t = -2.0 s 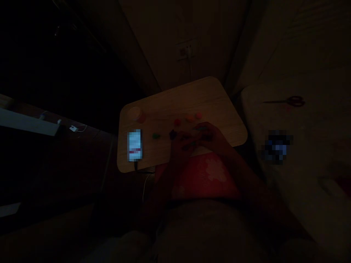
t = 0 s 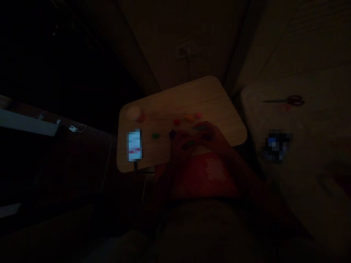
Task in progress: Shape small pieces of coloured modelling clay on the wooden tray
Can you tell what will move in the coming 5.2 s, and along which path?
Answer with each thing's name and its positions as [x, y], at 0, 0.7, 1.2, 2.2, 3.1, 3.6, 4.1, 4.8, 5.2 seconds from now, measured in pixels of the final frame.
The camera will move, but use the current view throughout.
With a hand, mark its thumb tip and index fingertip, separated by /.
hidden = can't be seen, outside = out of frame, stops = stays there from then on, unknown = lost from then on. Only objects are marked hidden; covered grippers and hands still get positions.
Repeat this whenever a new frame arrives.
left hand: [198, 143]/[196, 139] [198, 143]/[197, 136] [195, 140]/[193, 137] [192, 139]/[187, 137] [194, 139]/[191, 141] stops
right hand: [194, 143]/[195, 129] [195, 140]/[196, 128] [196, 138]/[196, 132] [191, 142]/[193, 141] stops

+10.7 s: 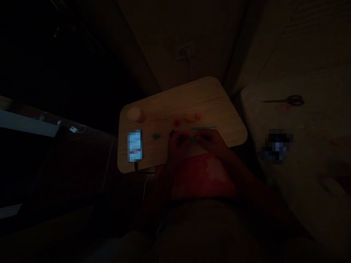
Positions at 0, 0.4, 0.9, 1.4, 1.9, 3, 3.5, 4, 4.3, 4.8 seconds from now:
teal clay sculpting tool: [205, 128] [205, 128] [205, 128] [205, 128] [205, 128] hidden [195, 132] stops
right hand: [195, 138]/[194, 140] [195, 140]/[195, 142] [193, 139]/[193, 139] [195, 138]/[195, 139] [196, 137]/[197, 139] [202, 133]/[200, 135] [199, 134]/[194, 135] stops

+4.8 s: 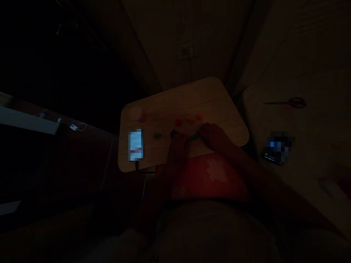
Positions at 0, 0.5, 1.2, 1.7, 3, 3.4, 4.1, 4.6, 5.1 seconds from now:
teal clay sculpting tool: [197, 133] [204, 132] [207, 135] [201, 132] [202, 135] [202, 137] stops
left hand: [188, 140]/[191, 139] [191, 140]/[192, 137] [190, 146]/[197, 140] stops
right hand: [201, 135]/[196, 137] [211, 132]/[206, 131] [212, 138]/[205, 133] [205, 136]/[199, 130] [205, 141]/[200, 135] [205, 143]/[200, 136] [204, 142]/[200, 136] [204, 144]/[200, 138] [204, 145]/[199, 140]

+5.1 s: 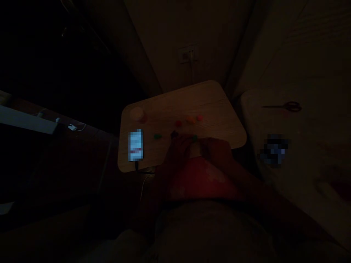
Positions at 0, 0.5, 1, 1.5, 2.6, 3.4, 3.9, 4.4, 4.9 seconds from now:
teal clay sculpting tool: [200, 140] [205, 137] [207, 137] [204, 139] [202, 138] [201, 138] hidden hidden hidden
right hand: [204, 147]/[198, 141] [210, 142]/[204, 136] [212, 142]/[206, 137] [208, 144]/[203, 138] [206, 144]/[201, 138] [206, 144]/[201, 139] [204, 145]/[200, 141] [204, 146]/[200, 142] [204, 147]/[201, 143]

